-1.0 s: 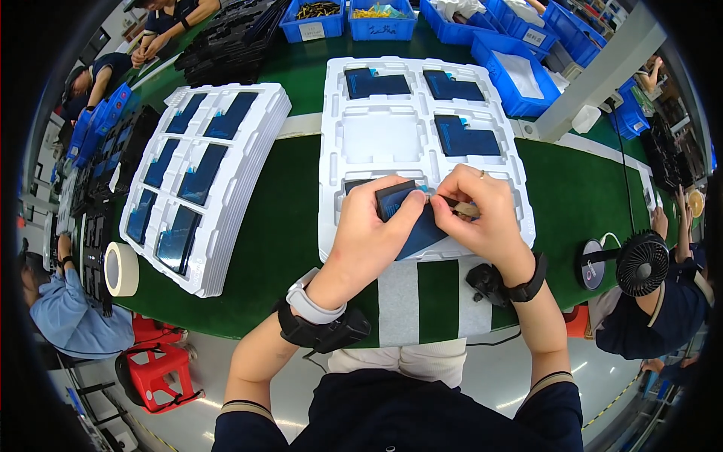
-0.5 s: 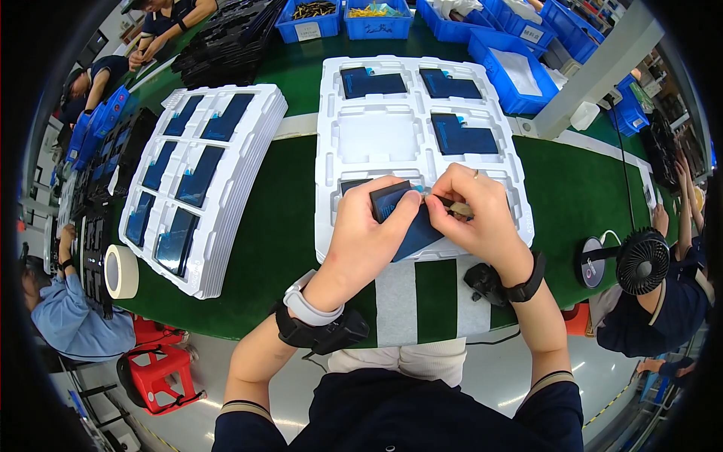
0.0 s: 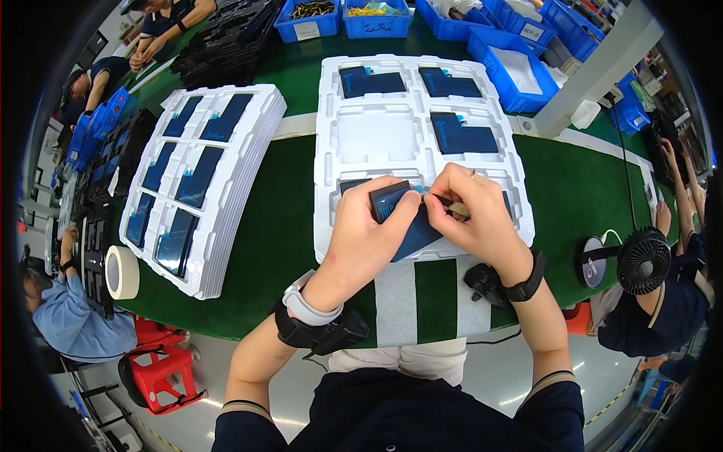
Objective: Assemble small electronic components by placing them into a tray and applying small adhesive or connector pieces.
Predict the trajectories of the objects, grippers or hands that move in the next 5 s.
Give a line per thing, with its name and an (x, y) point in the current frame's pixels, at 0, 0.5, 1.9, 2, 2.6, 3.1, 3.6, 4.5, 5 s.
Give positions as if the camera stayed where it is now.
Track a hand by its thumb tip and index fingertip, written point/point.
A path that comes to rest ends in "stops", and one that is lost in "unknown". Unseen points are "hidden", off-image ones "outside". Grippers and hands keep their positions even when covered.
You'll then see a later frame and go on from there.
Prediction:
small hand tool with beige handle: (459, 209) (456, 209) (453, 209) (454, 211) (459, 208) (462, 208) (471, 200) (462, 207) (458, 206)

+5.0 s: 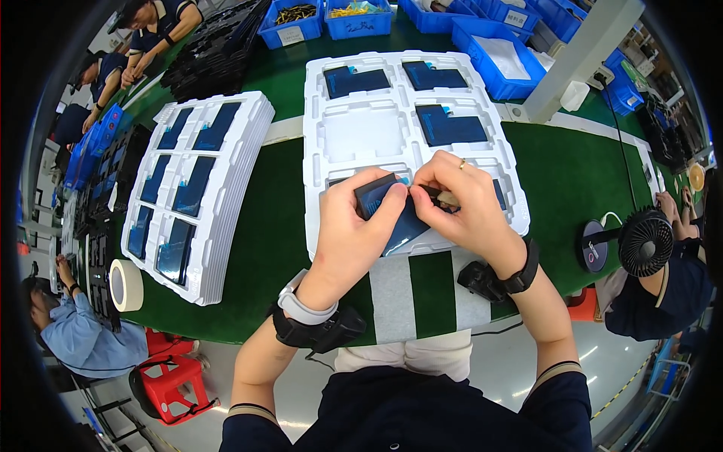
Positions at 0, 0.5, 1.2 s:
dark blue flat panel with teal tab: (395, 215) (403, 209) (328, 142)
small hand tool with beige handle: (447, 198) (501, 183) (552, 169)
left hand: (404, 188)/(400, 194) (398, 186)/(399, 196) (319, 144)/(296, 122)
right hand: (417, 195)/(425, 188) (439, 168)/(442, 173) (556, 128)/(549, 139)

